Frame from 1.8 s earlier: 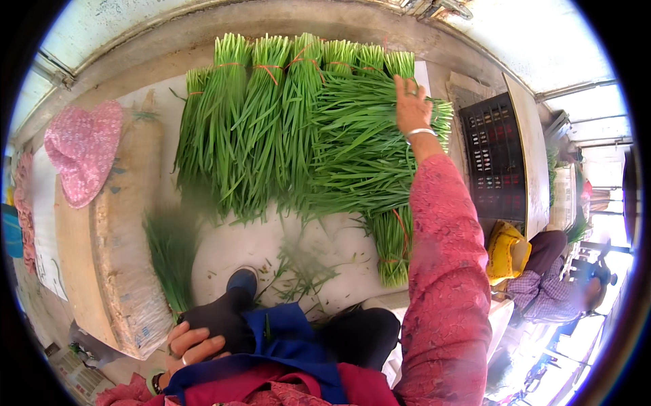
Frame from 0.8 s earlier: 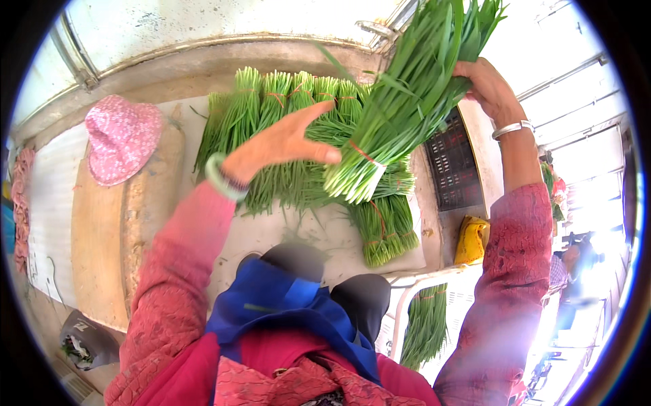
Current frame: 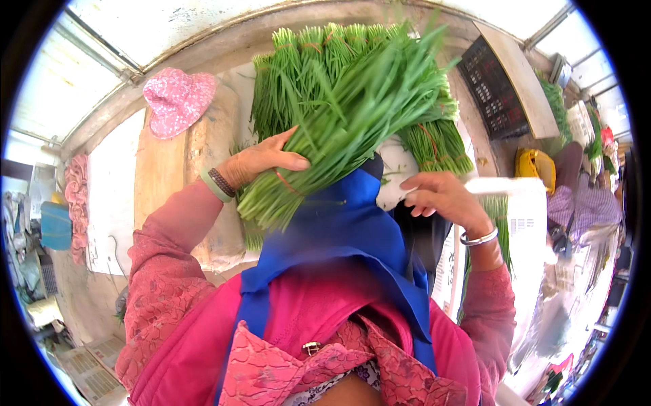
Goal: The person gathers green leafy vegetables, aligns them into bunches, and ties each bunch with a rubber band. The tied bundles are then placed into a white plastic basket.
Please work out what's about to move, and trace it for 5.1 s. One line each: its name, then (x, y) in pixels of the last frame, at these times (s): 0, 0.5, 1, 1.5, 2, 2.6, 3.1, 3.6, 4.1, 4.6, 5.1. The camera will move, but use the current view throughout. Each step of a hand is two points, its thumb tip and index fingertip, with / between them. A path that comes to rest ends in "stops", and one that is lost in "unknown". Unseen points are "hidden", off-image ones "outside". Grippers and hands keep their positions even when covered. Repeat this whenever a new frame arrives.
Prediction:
bunch of green chives tied with a red band: (341, 127) (391, 173) (386, 177) (372, 180) (434, 183) (342, 124) (360, 131) (386, 145) (357, 121) (367, 133) (371, 131)
left hand: (306, 165)/(319, 135) (356, 216)/(337, 151) (348, 218)/(346, 152) (342, 209)/(321, 157) (396, 200)/(390, 201) (332, 113)/(356, 126) (317, 130)/(370, 146) (329, 139)/(392, 155) (312, 117)/(370, 121) (309, 138)/(376, 148) (320, 132)/(381, 131)
right hand: (410, 197)/(404, 194) (432, 216)/(429, 209) (417, 180)/(414, 163) (409, 188)/(406, 182) (478, 188)/(480, 184) (495, 217)/(495, 216) (422, 217)/(424, 212) (419, 182)/(432, 158) (417, 227)/(422, 227) (420, 185)/(406, 178) (448, 173)/(440, 179)

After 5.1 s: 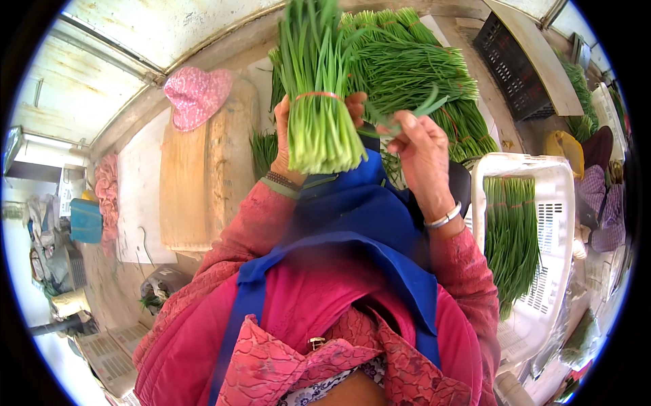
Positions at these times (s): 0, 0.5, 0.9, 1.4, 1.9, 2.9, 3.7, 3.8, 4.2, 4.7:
bunch of green chives tied with a red band: (317, 81) (333, 78) (346, 143) (335, 145) (363, 136) (362, 159) (350, 160) (351, 156) (350, 149) (357, 150)
left hand: (277, 91)/(340, 85) (284, 116)/(309, 115) (311, 174)/(321, 150) (313, 173)/(321, 158) (311, 194)/(306, 142) (335, 199)/(329, 136) (334, 172)/(322, 140) (332, 163)/(323, 140) (321, 149)/(323, 135) (342, 172)/(323, 126)
right hand: (413, 115)/(406, 124) (407, 171)/(412, 172) (400, 186)/(402, 184) (330, 193)/(336, 173) (361, 191)/(357, 166) (392, 158)/(394, 149) (411, 202)/(409, 188) (380, 199)/(373, 180) (343, 204)/(345, 167) (345, 209)/(350, 172)

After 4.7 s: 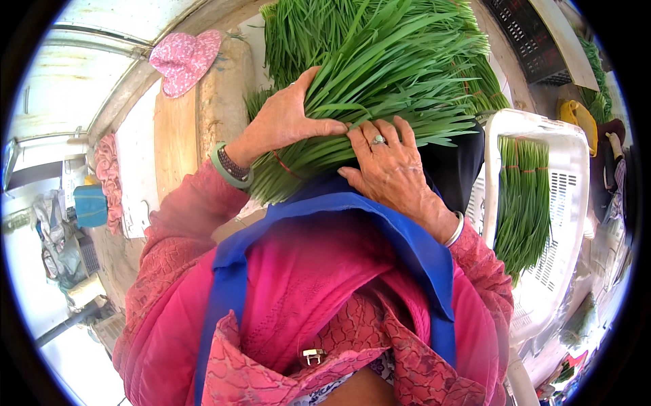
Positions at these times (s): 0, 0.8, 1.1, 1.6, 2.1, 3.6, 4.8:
bunch of green chives tied with a red band: (361, 99) (363, 109) (361, 109) (353, 106) (330, 73) (337, 74) (356, 77)
left hand: (343, 127)/(318, 72) (334, 111)/(324, 72) (334, 110)/(325, 72) (330, 110)/(319, 70) (297, 88)/(280, 48) (314, 98)/(283, 47) (314, 90)/(300, 47)
right hand: (348, 171)/(353, 126) (350, 170)/(354, 130) (369, 123)/(382, 104) (370, 103)/(372, 103) (449, 149)/(456, 149) (392, 56)/(392, 67) (345, 149)/(362, 96)

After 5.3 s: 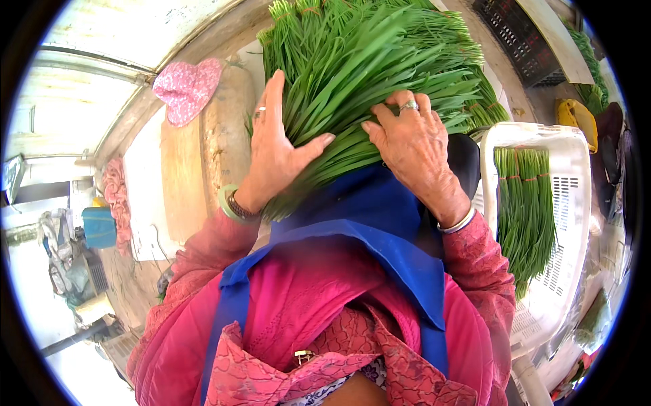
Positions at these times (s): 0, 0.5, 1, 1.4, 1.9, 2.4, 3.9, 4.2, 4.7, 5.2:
bunch of green chives tied with a red band: (341, 107) (352, 99) (351, 102) (350, 101) (352, 99) (349, 100) (339, 108) (342, 108) (343, 109) (353, 101)
left hand: (318, 126)/(285, 76) (351, 126)/(361, 102) (353, 142)/(368, 126) (353, 145)/(368, 131) (356, 142)/(369, 132) (357, 143)/(368, 133) (358, 146)/(365, 136) (361, 149)/(366, 141) (357, 146)/(365, 137) (342, 161)/(353, 132)
right hand: (372, 127)/(380, 113) (371, 140)/(381, 130) (430, 99)/(430, 94) (415, 94)/(419, 93) (399, 98)/(401, 94) (393, 93)/(402, 98) (426, 108)/(424, 121) (407, 85)/(415, 96) (453, 69)/(455, 63) (379, 175)/(373, 155)

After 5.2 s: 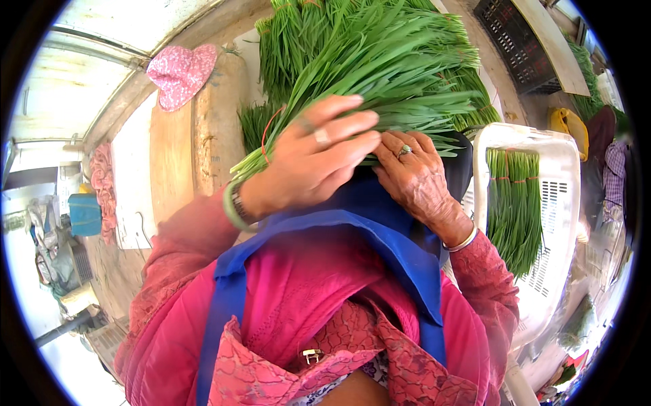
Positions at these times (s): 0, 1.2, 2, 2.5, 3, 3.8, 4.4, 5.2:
bunch of green chives tied with a red band: (361, 91) (480, 33) (320, 72) (322, 73) (330, 65) (350, 73) (349, 43) (357, 36)
left hand: (350, 151)/(364, 121) outside (234, 9)/outside (242, 7)/outside (241, 10)/outside (281, 8)/outside outside outside

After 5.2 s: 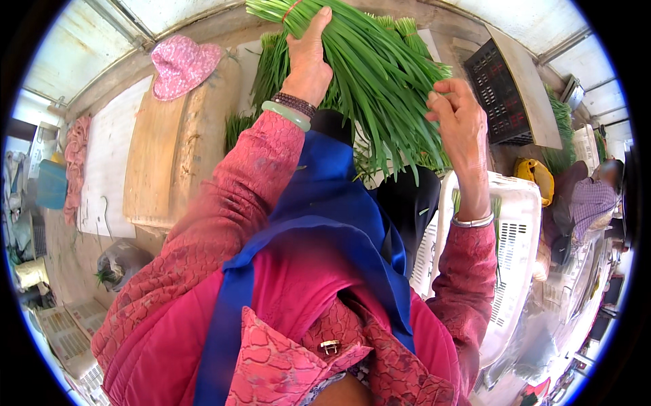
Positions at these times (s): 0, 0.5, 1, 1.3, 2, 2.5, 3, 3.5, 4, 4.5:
bunch of green chives tied with a red band: (366, 66) (368, 69) (369, 70) (373, 65) (386, 56) (452, 112) (462, 108) (431, 104) (441, 117) (434, 127)
left hand: (330, 11)/(316, 13) (336, 12)/(325, 12) (341, 15)/(317, 16) (335, 7)/(325, 6) outside (447, 23)/(448, 10) (496, 67)/(475, 55) (457, 51)/(444, 38) (448, 62)/(452, 60) (427, 35)/(451, 46)
right hand: (434, 97)/(435, 86) (418, 99)/(417, 91) (403, 90)/(407, 86) (408, 96)/(408, 100) (424, 85)/(444, 70) (528, 35)/(497, 13) (520, 52)/(493, 39) (445, 80)/(467, 55) (471, 101)/(461, 74) (470, 93)/(459, 69)

